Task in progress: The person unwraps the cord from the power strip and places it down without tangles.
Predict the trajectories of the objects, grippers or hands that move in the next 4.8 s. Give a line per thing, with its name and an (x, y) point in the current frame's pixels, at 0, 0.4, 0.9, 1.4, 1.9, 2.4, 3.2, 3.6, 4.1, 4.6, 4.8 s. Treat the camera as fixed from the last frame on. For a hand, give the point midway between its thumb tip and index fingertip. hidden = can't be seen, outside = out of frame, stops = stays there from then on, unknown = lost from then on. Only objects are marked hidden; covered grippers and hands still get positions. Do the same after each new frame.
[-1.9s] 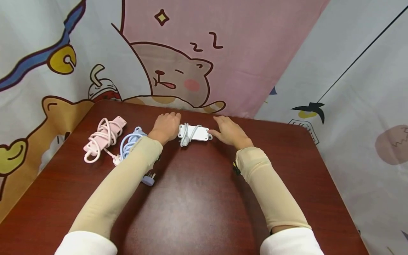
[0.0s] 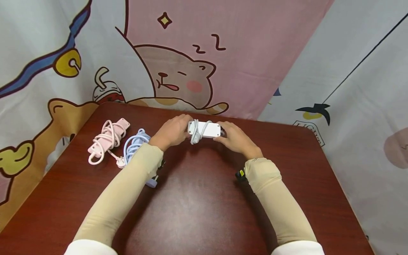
white power strip with cord: (205, 129) (211, 126) (215, 124) (221, 118) (225, 119) (227, 120) (227, 121) (226, 122) (224, 121) stops
left hand: (195, 128) (202, 122) (205, 121) (205, 113) (210, 118) (219, 127) (218, 128) (217, 129) (216, 128) (216, 126) (216, 124)
right hand: (219, 132) (226, 128) (230, 129) (237, 122) (239, 124) (242, 125) (242, 126) (240, 127) (239, 127) stops

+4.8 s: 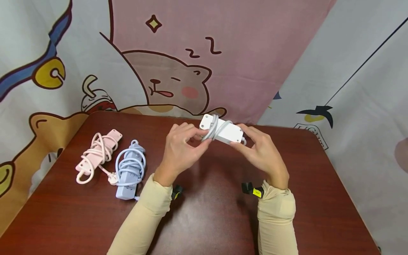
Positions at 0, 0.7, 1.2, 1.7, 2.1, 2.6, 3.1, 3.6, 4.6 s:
white power strip with cord: (221, 130) (218, 126) (221, 126) (221, 127) (221, 127) (219, 130) (217, 133) (215, 135) (214, 143)
left hand: (214, 136) (211, 131) (210, 130) (209, 132) (210, 134) (208, 137) (207, 136) (201, 129) (196, 125)
right hand: (236, 136) (233, 134) (237, 133) (237, 133) (237, 134) (234, 135) (232, 137) (232, 138) (231, 146)

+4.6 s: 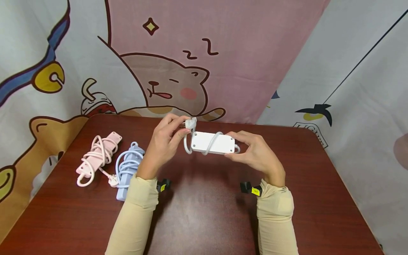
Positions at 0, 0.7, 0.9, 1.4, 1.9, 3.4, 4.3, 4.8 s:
white power strip with cord: (213, 143) (219, 141) (221, 140) (225, 135) (226, 133) (216, 142) (215, 151) (224, 143)
left hand: (195, 126) (188, 121) (186, 120) (184, 123) (187, 126) (177, 119) (172, 111) (169, 112)
right hand: (229, 146) (236, 145) (238, 143) (242, 139) (244, 136) (233, 143) (232, 152) (242, 145)

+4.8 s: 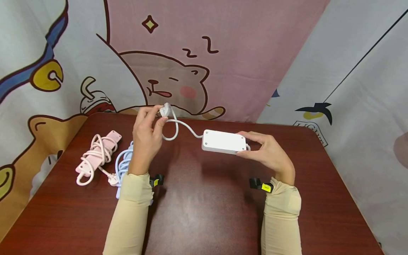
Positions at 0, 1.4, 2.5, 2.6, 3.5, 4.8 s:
white power strip with cord: (224, 142) (280, 129) (298, 141) (300, 141) (291, 142) (289, 142)
left hand: (169, 111) (165, 121) (128, 124) (129, 125) (141, 126) (140, 135)
right hand: (242, 144) (289, 137) (310, 151) (312, 151) (302, 150) (298, 151)

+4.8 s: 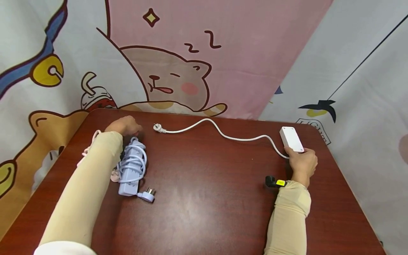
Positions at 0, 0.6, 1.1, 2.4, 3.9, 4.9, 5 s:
light blue power strip with cord: (132, 167) (132, 167) (132, 167) (129, 167) (152, 154) (177, 130) (182, 128)
left hand: (141, 132) (136, 130) (125, 131) (133, 146) (145, 145) (160, 122) (163, 120)
right hand: (301, 148) (300, 148) (275, 133) (143, 194) (179, 164) (212, 145) (216, 146)

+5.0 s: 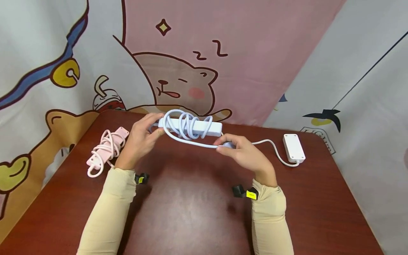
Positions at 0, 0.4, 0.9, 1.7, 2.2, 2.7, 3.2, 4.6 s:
light blue power strip with cord: (190, 126) (201, 118) (203, 127) (203, 131) (197, 125) (194, 121) (190, 120) (195, 129)
left hand: (170, 122) (182, 118) (187, 125) (185, 126) (178, 121) (174, 118) (173, 118) (179, 124)
right hand: (220, 148) (230, 152) (246, 134) (258, 127) (254, 136) (252, 144) (256, 150) (287, 121)

